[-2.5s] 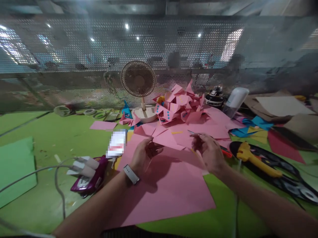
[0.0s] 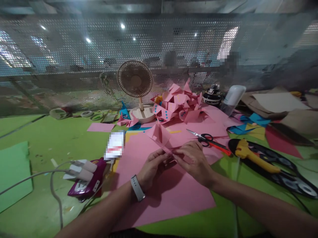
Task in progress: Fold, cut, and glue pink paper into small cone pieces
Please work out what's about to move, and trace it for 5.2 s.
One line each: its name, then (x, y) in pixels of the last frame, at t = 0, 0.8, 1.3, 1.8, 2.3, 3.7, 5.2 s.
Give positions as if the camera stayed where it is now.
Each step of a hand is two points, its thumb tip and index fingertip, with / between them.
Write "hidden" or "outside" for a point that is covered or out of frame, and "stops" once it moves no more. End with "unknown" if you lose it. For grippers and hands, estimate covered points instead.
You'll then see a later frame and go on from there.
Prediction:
folded pink paper piece: (166, 144) (165, 143) (166, 143) (162, 140) (164, 141) (154, 153) (156, 156)
left hand: (170, 155)/(174, 152) (171, 154)/(175, 154) (172, 154)/(176, 153) (169, 150)/(170, 147) (169, 151)/(170, 151) (170, 152)/(172, 158) (173, 157)/(176, 166)
right hand: (175, 157)/(173, 153) (174, 157)/(172, 153) (174, 158)/(172, 153) (172, 155)/(175, 156) (172, 157)/(176, 161) (176, 154)/(177, 160) (179, 151)/(182, 163)

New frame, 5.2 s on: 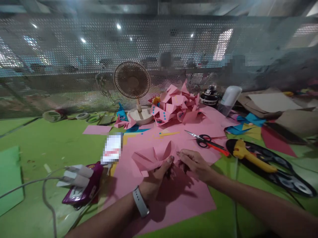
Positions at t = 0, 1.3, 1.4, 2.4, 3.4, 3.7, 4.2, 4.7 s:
folded pink paper piece: (155, 159) (173, 147) (173, 147) (188, 151) (170, 145) (173, 145) (174, 158) (173, 167)
left hand: (172, 159)/(175, 168) (174, 161)/(172, 171) (174, 161)/(173, 171) (181, 170)/(180, 184) (155, 145)/(157, 141) (158, 147)/(156, 139) (152, 157)/(155, 146) (154, 155)/(154, 159)
right hand: (178, 153)/(181, 166) (177, 157)/(182, 163) (177, 157)/(181, 163) (179, 154)/(181, 157) (183, 141)/(188, 139) (187, 148)/(187, 144) (191, 167)/(195, 163) (193, 154)/(186, 150)

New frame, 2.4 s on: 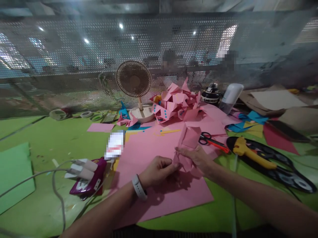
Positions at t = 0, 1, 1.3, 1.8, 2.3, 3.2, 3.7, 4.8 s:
folded pink paper piece: (187, 147) (169, 141) (172, 142) (173, 153) (172, 162) (185, 169) stops
left hand: (180, 165)/(179, 178) (155, 141)/(157, 138) (158, 143)/(156, 136) (152, 153)/(155, 142) (154, 150)/(154, 154) (166, 145)/(163, 157) (165, 147)/(162, 157) (166, 158)/(168, 152)
right hand: (177, 150)/(180, 153) (182, 138)/(187, 136) (186, 144)/(186, 141) (189, 162)/(194, 158) (191, 149)/(185, 146) (169, 152)/(171, 156) (169, 153)/(168, 157) (171, 149)/(170, 154)

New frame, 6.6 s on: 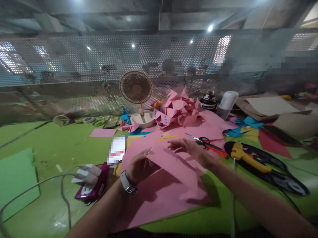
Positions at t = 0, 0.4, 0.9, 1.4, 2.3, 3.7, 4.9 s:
folded pink paper piece: (174, 164) (172, 163) (169, 153) (168, 155) (172, 161) (177, 176) (178, 175)
left hand: (150, 155)/(150, 159) (140, 138)/(153, 141) (167, 153)/(166, 160) (164, 152)/(166, 152) (164, 154)/(163, 149) (172, 188)/(170, 188) (174, 185)/(177, 180)
right hand: (185, 139)/(170, 145) (176, 147)/(176, 150) (176, 146)/(177, 149) (175, 148)/(176, 149) (176, 147)/(178, 142) (181, 171)/(181, 171) (187, 177)/(186, 179)

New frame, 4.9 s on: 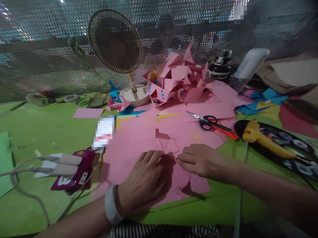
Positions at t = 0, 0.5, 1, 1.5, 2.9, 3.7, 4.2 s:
left hand: (168, 175)/(171, 169) (169, 175)/(172, 167) (170, 175)/(169, 171) (169, 171)/(171, 167) (179, 158)/(163, 172) (168, 160)/(163, 166) unknown
right hand: (184, 166)/(182, 167) (184, 166)/(183, 169) (184, 180)/(173, 158) (181, 180)/(176, 157) (181, 160)/(197, 163) (183, 159)/(196, 164) (187, 149)/(201, 155)

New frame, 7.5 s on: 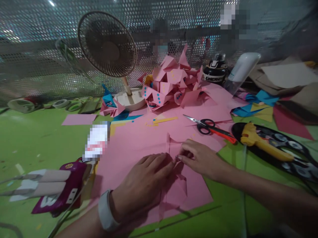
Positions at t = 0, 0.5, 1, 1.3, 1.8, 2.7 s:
left hand: (171, 179)/(178, 162) (174, 185)/(178, 165) (173, 181)/(175, 172) (172, 182)/(175, 173) (173, 181)/(177, 172) (174, 182)/(179, 170)
right hand: (179, 157)/(181, 159) (179, 154)/(182, 157) (178, 154)/(182, 155) (180, 153)/(178, 153) (179, 152)/(178, 150) (182, 158)/(178, 148)

